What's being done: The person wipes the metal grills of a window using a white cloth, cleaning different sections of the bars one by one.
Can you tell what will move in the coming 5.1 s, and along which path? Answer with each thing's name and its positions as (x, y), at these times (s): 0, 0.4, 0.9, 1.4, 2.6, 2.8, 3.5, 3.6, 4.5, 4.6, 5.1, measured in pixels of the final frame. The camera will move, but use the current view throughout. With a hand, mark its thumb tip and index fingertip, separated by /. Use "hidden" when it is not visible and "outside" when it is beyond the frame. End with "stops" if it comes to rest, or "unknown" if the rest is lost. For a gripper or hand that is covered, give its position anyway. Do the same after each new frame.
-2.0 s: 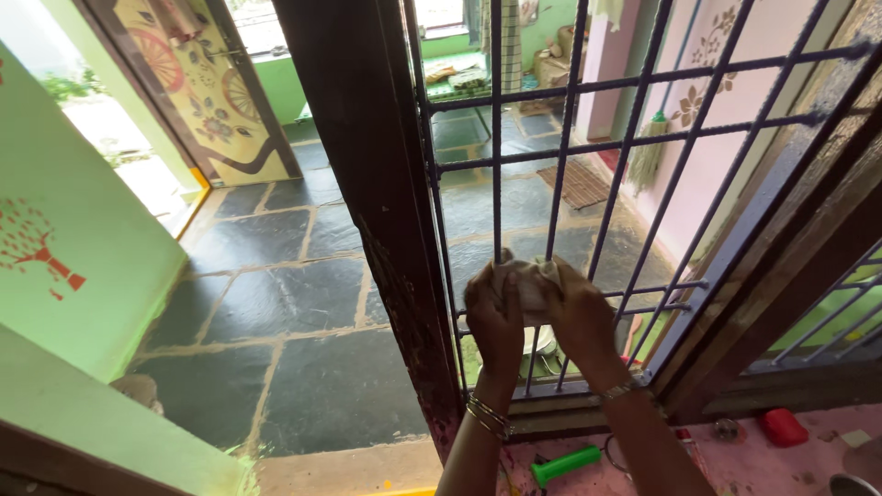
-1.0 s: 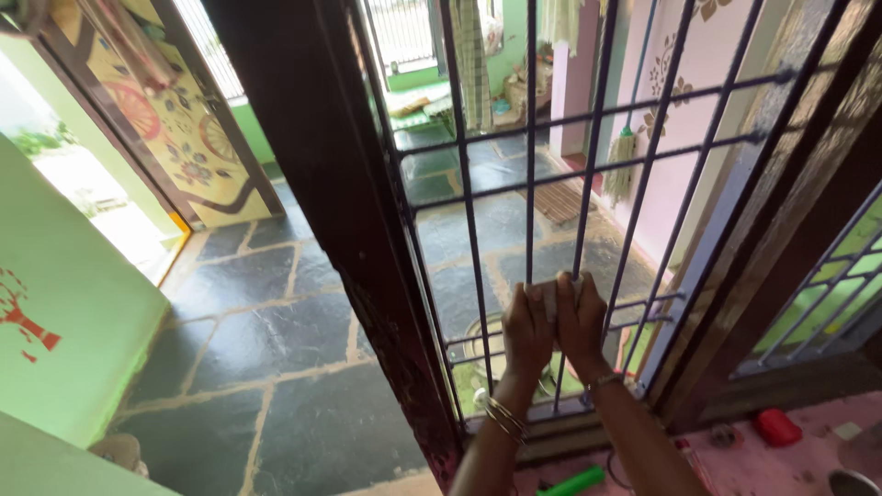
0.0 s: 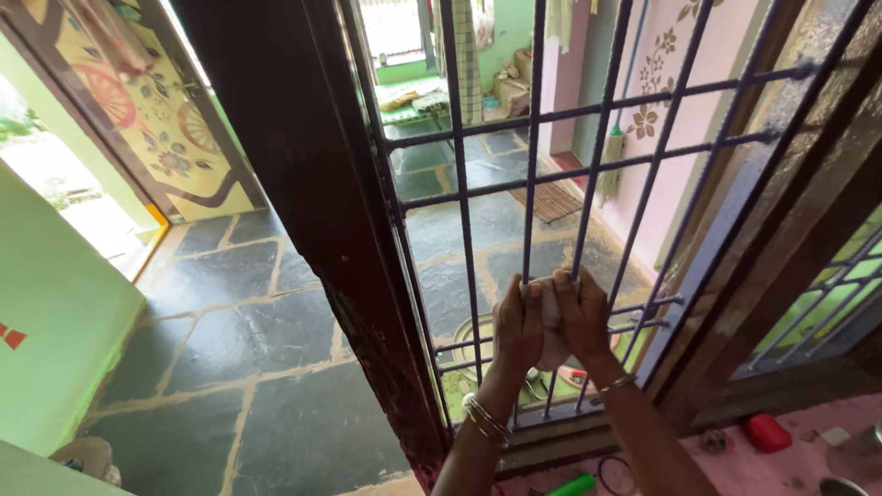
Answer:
white cloth: (551, 317) (550, 262) (546, 305) (601, 224) (582, 291) (588, 293) (585, 291) (588, 291) (653, 297) (655, 260) (664, 186)
left hand: (534, 288)/(532, 282) (529, 225)/(528, 226) (532, 292)/(527, 287) (590, 248)/(570, 220) (574, 284)/(566, 279) (579, 283)/(566, 274) (576, 275)/(575, 283) (578, 281)/(576, 290) (600, 303)/(589, 290) (637, 282)/(604, 252) (652, 178)/(639, 173)
right hand: (561, 273)/(555, 280) (564, 212)/(557, 220) (556, 283)/(558, 289) (605, 214)/(640, 187) (596, 272)/(598, 279) (602, 270)/(600, 273) (599, 263)/(596, 255) (597, 269)/(593, 259) (702, 290)/(714, 266) (674, 273)/(713, 240) (667, 182)/(672, 164)

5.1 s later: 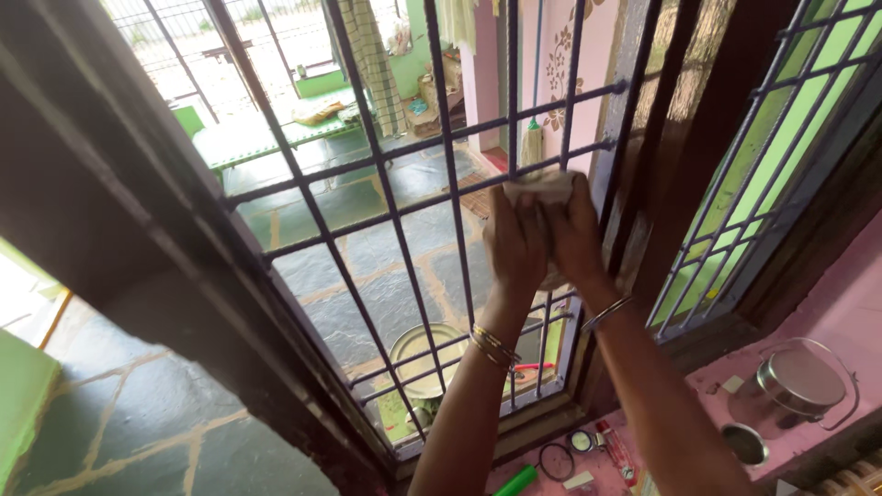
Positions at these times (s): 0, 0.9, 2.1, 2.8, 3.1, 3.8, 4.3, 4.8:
white cloth: (543, 200) (542, 191) (594, 195) (604, 184) (590, 294) (614, 171) (559, 314) (524, 354)
left hand: (528, 195)/(518, 190) (530, 200)/(523, 192) (601, 290)/(575, 245) (628, 269)/(586, 220) (615, 361)/(582, 309) (604, 277)/(584, 235) (469, 353)/(470, 334) (449, 343)/(433, 321)
right hand: (548, 195)/(550, 178) (552, 194)/(554, 180) (580, 228)/(582, 191) (606, 222)/(605, 187) (588, 326)/(588, 300) (595, 213)/(610, 173) (558, 321)/(556, 299) (513, 367)/(505, 342)

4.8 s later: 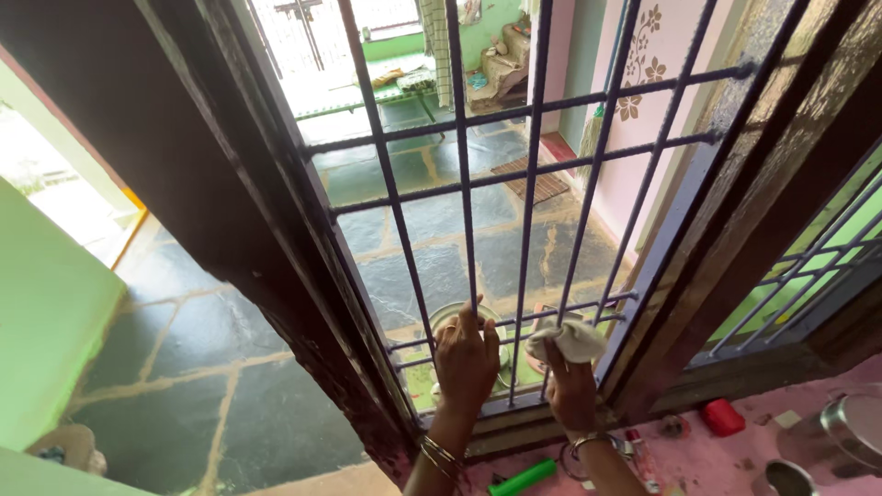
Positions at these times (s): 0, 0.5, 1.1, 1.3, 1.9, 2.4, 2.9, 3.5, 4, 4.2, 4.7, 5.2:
white cloth: (565, 342) (552, 333) (499, 312) (492, 316) (498, 345) (461, 323) (461, 325) (465, 345) (465, 367) (467, 359) (471, 354) (413, 337)
left hand: (490, 318)/(476, 293) (478, 311)/(471, 291) (430, 322)/(408, 298) (432, 308)/(434, 307) (427, 314)/(435, 322) (436, 321)/(427, 292) (442, 328)/(427, 303) (450, 328)/(430, 312) (444, 333)/(431, 314) (446, 329)/(431, 312) (453, 334)/(430, 310) (435, 379)/(433, 352)
right hand: (551, 353)/(546, 326) (544, 352)/(551, 318) (475, 346)/(484, 320) (489, 338)/(484, 327) (482, 367)/(476, 333) (423, 357)/(439, 320) (424, 361)/(447, 324) (446, 354)/(444, 341) (431, 411)/(450, 367) (436, 388)/(447, 355) (450, 386)/(455, 370) (417, 391)/(414, 378)

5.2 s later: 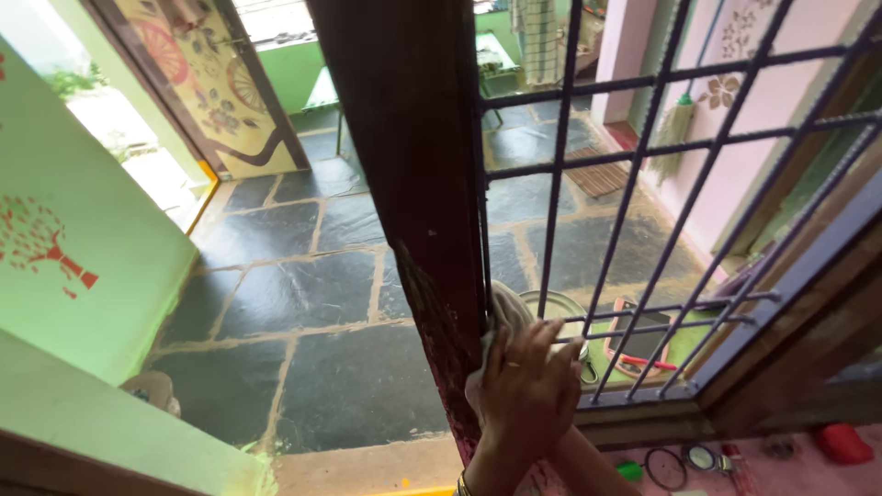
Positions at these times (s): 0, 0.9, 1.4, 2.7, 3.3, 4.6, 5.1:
white cloth: (503, 320) (493, 374) (557, 372) (612, 307) (603, 297) (658, 286) (650, 323)
left hand: (565, 362)/(564, 333) (558, 366)/(554, 340) (560, 383)/(553, 362) (576, 347)/(577, 310) (577, 333)/(577, 309) (632, 323)/(627, 309) (627, 338)/(623, 301)
right hand: (506, 375)/(501, 363) (507, 378)/(498, 369) (547, 395)/(540, 369) (593, 348)/(605, 305) (601, 325)/(600, 307) (650, 310)/(650, 302) (624, 361)/(626, 333)

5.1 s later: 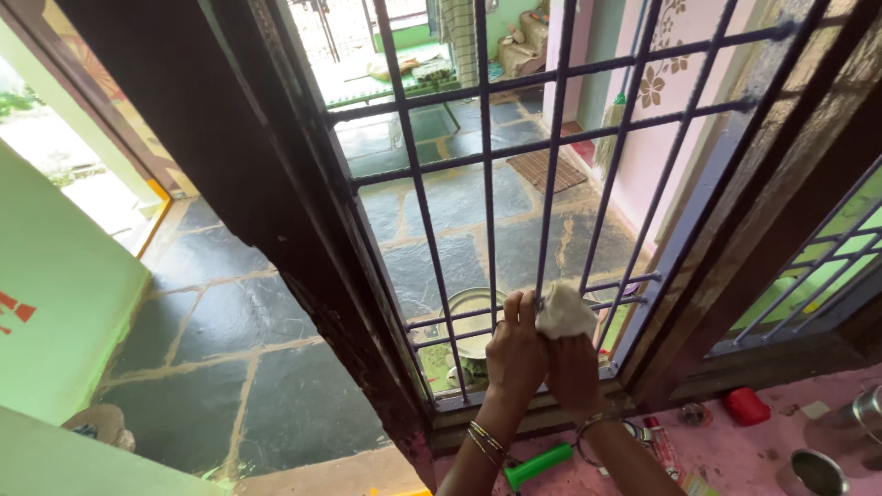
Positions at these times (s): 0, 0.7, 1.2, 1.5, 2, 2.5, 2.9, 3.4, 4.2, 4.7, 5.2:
white cloth: (564, 313) (551, 293) (569, 318) (546, 291) (547, 292) (557, 301) (553, 292) (562, 307) (555, 293) (561, 297) (551, 294)
right hand: (542, 350)/(542, 323) (540, 323)/(542, 318) (542, 365)/(545, 323) (538, 328)/(539, 307) (537, 334)/(541, 307) (530, 345)/(539, 308) (538, 331)/(541, 316) (547, 366)/(545, 319) (542, 349)/(541, 313) (548, 337)/(545, 313) (538, 334)/(539, 312)

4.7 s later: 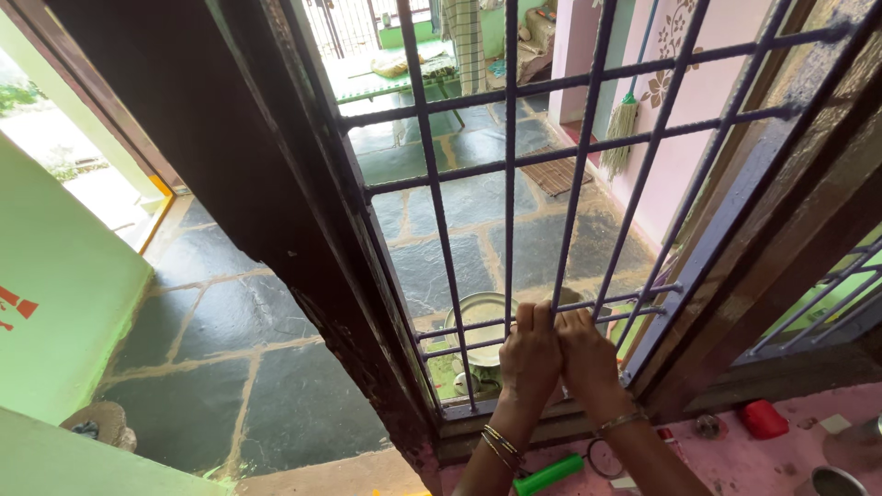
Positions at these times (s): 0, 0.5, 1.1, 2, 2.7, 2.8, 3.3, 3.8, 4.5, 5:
white cloth: (573, 303) (565, 300) (570, 301) (605, 375) (605, 272) (605, 239) (596, 307) (656, 252) (708, 271) (650, 281)
left hand: (550, 324)/(545, 308) (551, 333)/(546, 308) (554, 328)/(545, 309) (561, 337)/(552, 301) (567, 258)/(569, 279) (564, 259)/(571, 278) (556, 262)/(554, 247) (556, 263)/(566, 251) (577, 264)/(580, 272) (576, 262)/(574, 269)
right hand: (561, 344)/(557, 320) (552, 342)/(552, 319) (549, 352)/(554, 317) (634, 378)/(619, 352) (595, 257)/(601, 241) (630, 203)/(617, 192) (601, 274)/(614, 253) (597, 214)/(608, 193) (604, 201)/(615, 180) (616, 209)/(624, 188)

